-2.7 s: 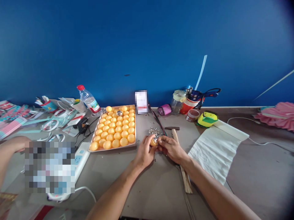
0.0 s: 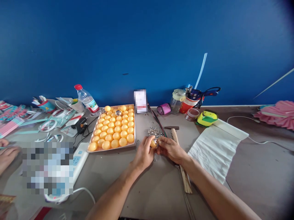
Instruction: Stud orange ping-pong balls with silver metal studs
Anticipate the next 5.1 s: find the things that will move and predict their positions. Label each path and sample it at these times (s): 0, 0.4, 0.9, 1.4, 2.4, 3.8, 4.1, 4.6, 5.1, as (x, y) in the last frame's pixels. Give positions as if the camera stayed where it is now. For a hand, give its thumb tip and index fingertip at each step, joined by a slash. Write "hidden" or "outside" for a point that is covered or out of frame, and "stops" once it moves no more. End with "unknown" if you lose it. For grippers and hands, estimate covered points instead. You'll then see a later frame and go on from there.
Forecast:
left hand: (152, 147)/(156, 137) (153, 147)/(157, 138) (155, 146)/(156, 137) (155, 144)/(153, 135) (154, 140)/(153, 136) (155, 143)/(153, 134) (153, 144)/(153, 135) (154, 146)/(155, 136) (155, 143)/(153, 134)

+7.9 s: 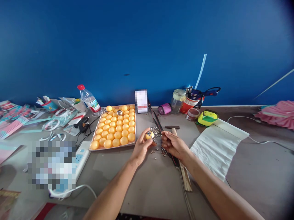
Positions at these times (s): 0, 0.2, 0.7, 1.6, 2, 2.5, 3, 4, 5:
orange ping-pong ball with silver studs: (149, 136) (150, 136) (151, 136) (153, 138) (153, 138) (150, 135) (151, 137) (154, 139) (146, 134)
left hand: (152, 139)/(150, 129) (152, 140)/(150, 129) (154, 140)/(152, 131) (155, 141)/(154, 132) (155, 142)/(154, 132) (153, 139)/(150, 130) (155, 141)/(152, 132) (158, 143)/(157, 133) (147, 134)/(146, 129)
right hand: (165, 132)/(163, 133) (163, 135)/(162, 133) (164, 134)/(165, 134) (161, 139)/(162, 138) (163, 136)/(162, 137) (158, 146)/(156, 145) (162, 139)/(162, 140) (160, 139)/(161, 141) (167, 132)/(168, 133)

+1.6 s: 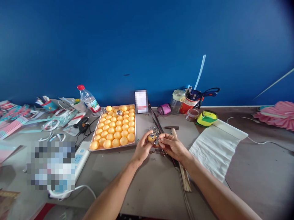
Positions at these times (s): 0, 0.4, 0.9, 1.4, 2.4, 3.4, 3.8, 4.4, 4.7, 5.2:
orange ping-pong ball with silver studs: (152, 138) (152, 138) (149, 135) (151, 137) (154, 139) (146, 134) (146, 136) (147, 138) stops
small hammer with wooden handle: (175, 136) (175, 136) (175, 136) (175, 136) (175, 136) (175, 136) (175, 138) (177, 135) (176, 140) (165, 148)
left hand: (154, 141)/(153, 132) (154, 142)/(154, 132) (152, 139)/(150, 130) (154, 140)/(152, 132) (158, 143)/(156, 133) (146, 134)/(146, 129) (143, 133)/(148, 131) (143, 134)/(149, 132) (145, 135)/(147, 130) (148, 137)/(148, 131)
right hand: (161, 139)/(161, 138) (162, 136)/(162, 137) (157, 145)/(156, 145) (161, 139)/(161, 140) (159, 139)/(160, 141) (167, 132)/(168, 133) (172, 132)/(173, 128) (176, 131)/(177, 128) (172, 130)/(170, 127) (162, 139)/(162, 141)

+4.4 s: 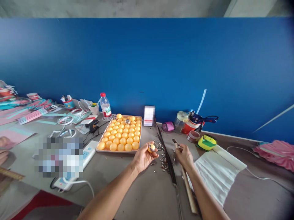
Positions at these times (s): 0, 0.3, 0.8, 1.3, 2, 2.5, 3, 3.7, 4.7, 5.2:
small hammer with wooden handle: (179, 152) (178, 154) (171, 156) (165, 158) (167, 158) (166, 159) (180, 151) (183, 155) stops
left hand: (149, 143)/(153, 143) (150, 145)/(152, 141) (153, 146)/(152, 142) (153, 147)/(154, 143) (158, 152)/(156, 142) (159, 154)/(157, 144) (154, 148)/(153, 141) stops
right hand: (177, 149)/(179, 146) (175, 145)/(173, 142) (166, 150)/(165, 153) (163, 152)/(164, 154) (163, 152)/(164, 155) (163, 153)/(164, 156) (175, 146)/(177, 147) (181, 151)/(181, 145) (168, 151)/(162, 150) (165, 153)/(160, 153)

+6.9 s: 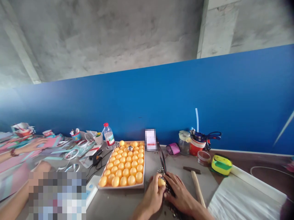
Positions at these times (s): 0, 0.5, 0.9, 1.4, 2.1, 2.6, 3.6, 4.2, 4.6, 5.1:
orange ping-pong ball with silver studs: (161, 183) (160, 182) (160, 183) (160, 181) (160, 182) (160, 183) (160, 181) (166, 168) (165, 175) (161, 171)
left hand: (163, 184)/(162, 175) (162, 185)/(162, 175) (162, 184)/(161, 175) (161, 184)/(159, 173) (162, 184)/(160, 174) (164, 186)/(161, 174) (162, 185)/(161, 172) (168, 171)/(165, 160) (167, 177)/(163, 166) (164, 172)/(160, 166)
right hand: (164, 192)/(163, 175) (171, 191)/(165, 185) (171, 184)/(170, 189) (172, 182)/(171, 186) (169, 181)/(168, 186) (166, 180)/(166, 184) (172, 179)/(170, 178) (173, 180)/(171, 179) (173, 179)/(172, 178) (172, 177)/(172, 177)

